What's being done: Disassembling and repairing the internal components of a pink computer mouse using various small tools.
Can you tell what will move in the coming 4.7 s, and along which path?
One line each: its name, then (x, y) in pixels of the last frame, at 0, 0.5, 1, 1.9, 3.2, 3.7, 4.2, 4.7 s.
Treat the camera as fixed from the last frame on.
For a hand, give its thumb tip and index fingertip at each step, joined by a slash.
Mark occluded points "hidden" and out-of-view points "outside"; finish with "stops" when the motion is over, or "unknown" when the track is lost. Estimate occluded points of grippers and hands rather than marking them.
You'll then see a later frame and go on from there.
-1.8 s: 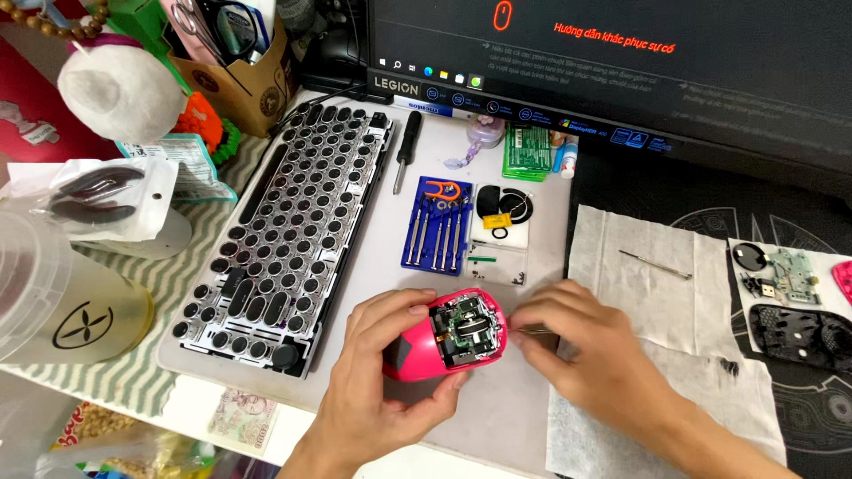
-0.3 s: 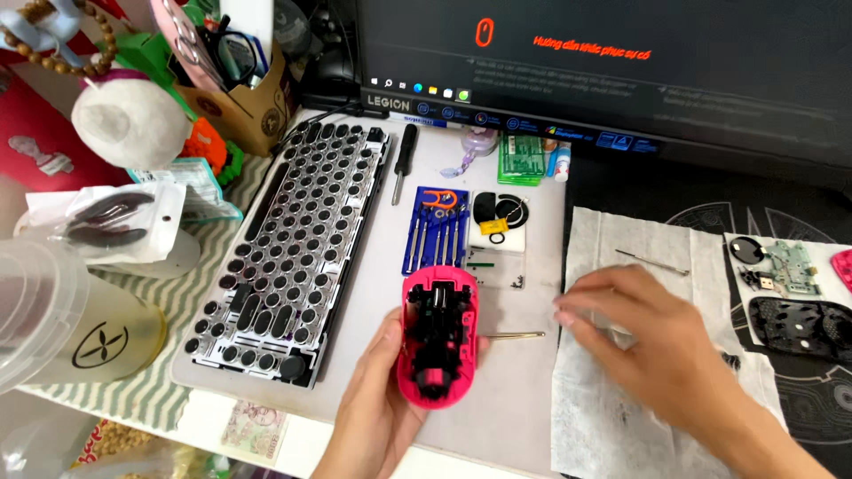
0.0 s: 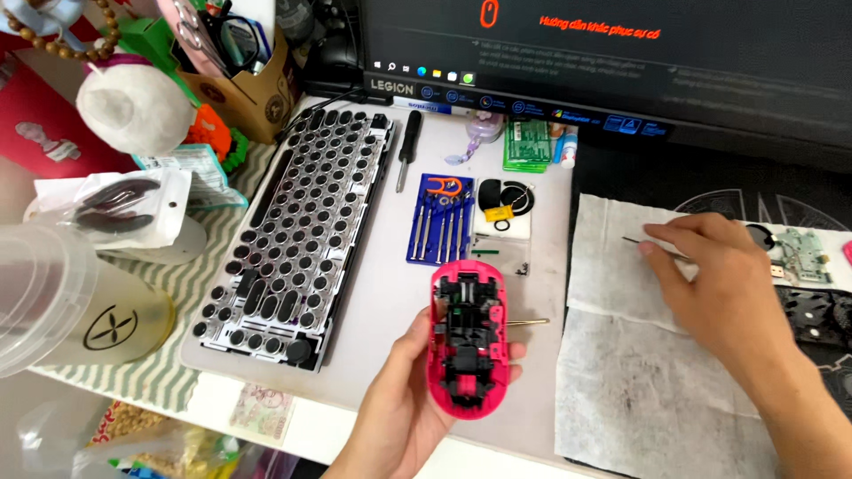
pink computer mouse with exposed internals: (467, 338) (480, 348) (484, 354) (472, 372) (466, 365) stops
thin silver precision screwdriver with dark tip: (660, 250) (658, 249) (656, 248) (681, 250) (476, 315) stops
left hand: (426, 316)/(482, 294) (438, 335)/(485, 300) (442, 334)/(498, 309) (438, 327)/(496, 321) (442, 339)/(481, 318) (442, 331)/(484, 313) (436, 323)/(492, 311) (437, 327)/(490, 303)
right hand: (653, 250)/(649, 230) (655, 249)/(648, 243) (657, 243)/(657, 241) (656, 250)/(650, 239) (488, 320)/(483, 306) (493, 313)/(482, 304) (495, 321)/(480, 305) (494, 322)/(484, 305)

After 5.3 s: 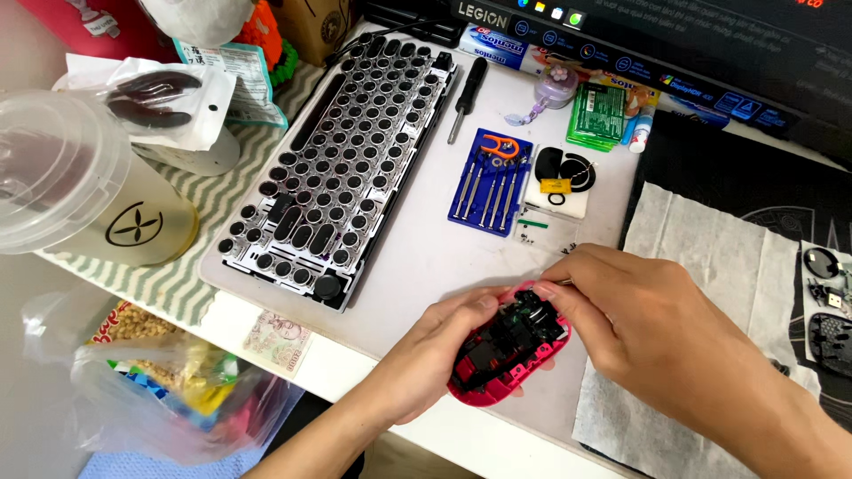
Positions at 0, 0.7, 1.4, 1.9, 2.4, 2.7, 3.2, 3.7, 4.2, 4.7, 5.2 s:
pink computer mouse with exposed internals: (510, 345) (514, 356) (517, 353) (519, 352) (521, 354) (520, 359) stops
thin silver precision screwdriver with dark tip: (550, 286) hidden hidden hidden (588, 225) (569, 242) (560, 243) (554, 238) (548, 232) (554, 237) (622, 211)
left hand: (496, 299)/(536, 292) (501, 310)/(542, 306) (504, 310)/(545, 304) (502, 312)/(544, 305) (507, 315)/(542, 308) (508, 324)/(543, 315) stops
right hand: (546, 295)/(541, 293) (558, 309)/(529, 306) (564, 302)/(569, 309) (589, 309)/(556, 310) (589, 234)/(582, 228) (562, 252)/(563, 249) (559, 252)/(536, 220) (559, 251)/(515, 223) (543, 243)/(523, 218) (536, 240)/(530, 230) (609, 214)/(579, 195)

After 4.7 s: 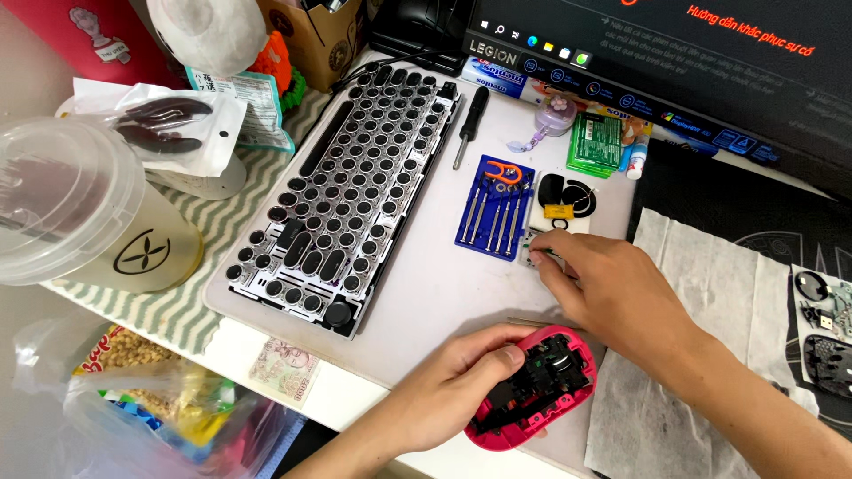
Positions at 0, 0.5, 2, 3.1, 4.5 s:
pink computer mouse with exposed internals: (531, 387) (531, 386) (537, 360) (542, 390) (538, 394)
thin silver precision screwdriver with dark tip: (559, 261) (626, 236) (631, 301) (571, 325) (562, 336)
left hand: (519, 350)/(552, 345) (517, 348)/(550, 344) (557, 417)/(535, 330) (561, 426)/(570, 349) (563, 419)/(570, 372)
right hand: (542, 264)/(536, 254) (613, 239)/(583, 220) (618, 301)/(625, 288) (561, 332)/(554, 322) (560, 337)/(543, 341)

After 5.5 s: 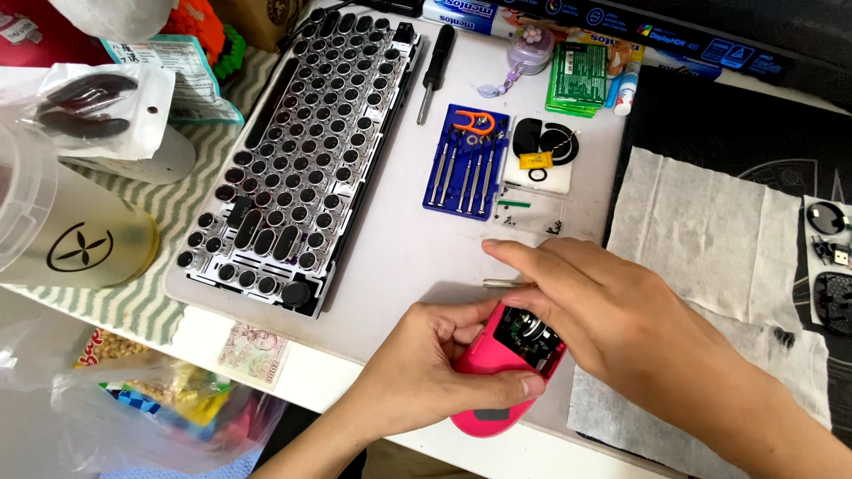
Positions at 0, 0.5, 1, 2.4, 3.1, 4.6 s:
pink computer mouse with exposed internals: (509, 362) (511, 359) (513, 360) (503, 362) (502, 330) (493, 341)
thin silver precision screwdriver with dark tip: hidden hidden (558, 244) hidden (586, 231) (542, 274)
left hand: (537, 389)/(551, 320) (538, 387)/(548, 333) (542, 395)/(555, 323) (530, 406)/(549, 337) (521, 377)/(521, 280) (523, 373)/(500, 281)
right hand: (521, 305)/(492, 253) (536, 303)/(497, 279) (557, 247)/(539, 227) (535, 247)/(495, 218) (580, 249)/(561, 222) (532, 282)/(528, 277)

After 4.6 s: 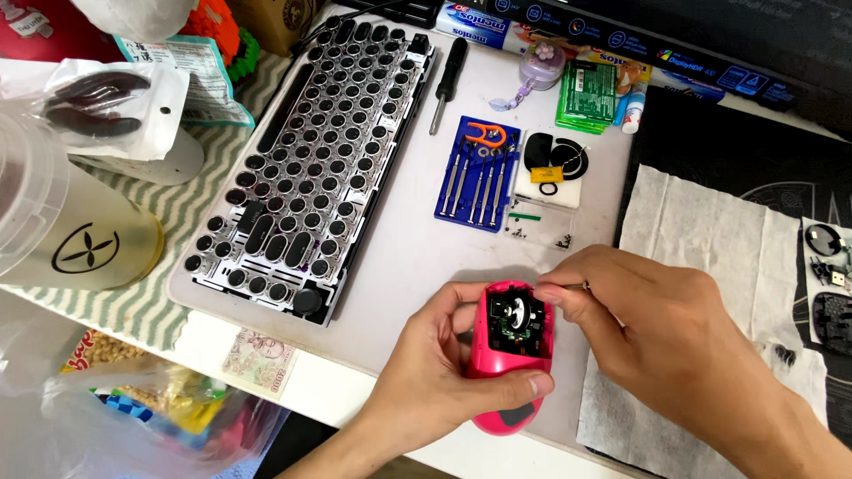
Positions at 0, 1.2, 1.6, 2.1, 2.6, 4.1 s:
thin silver precision screwdriver with dark tip: (563, 289) (552, 302) (564, 288) (579, 233) hidden hidden
right hand: (554, 296)/(548, 291) (569, 305)/(541, 291) (576, 300)/(544, 280) (545, 233)/(542, 224) (546, 232)/(532, 222) (599, 251)/(568, 223)

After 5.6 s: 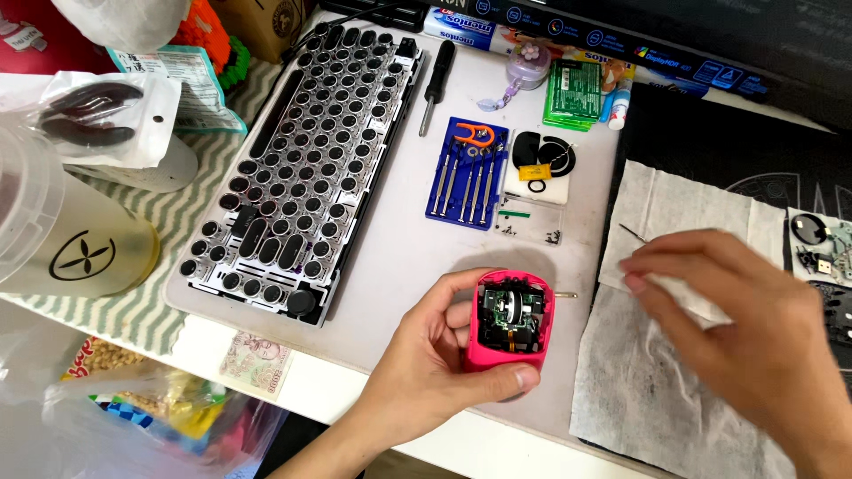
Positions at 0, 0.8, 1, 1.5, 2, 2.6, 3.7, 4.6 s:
pink computer mouse with exposed internals: (510, 330) (507, 330) (509, 332) (635, 256) (675, 242) (683, 246) (692, 256) (694, 258)
thin silver precision screwdriver with dark tip: (639, 238) (654, 245) (655, 246) (766, 268) (791, 304) (760, 300) (773, 308) (781, 312)
left hand: (533, 384)/(513, 286) (529, 376)/(511, 287) (533, 381)/(519, 300) (663, 311)/(638, 226) (702, 290)/(672, 204) (705, 299)/(656, 176) (712, 308)/(666, 208) (712, 312)/(670, 209)
right hand: (633, 290)/(625, 266) (671, 256)/(667, 252) (676, 259)/(669, 256) (772, 286)/(763, 259) (757, 301)/(783, 304) (725, 308)/(764, 299) (738, 302)/(763, 306) (754, 304)/(777, 310)

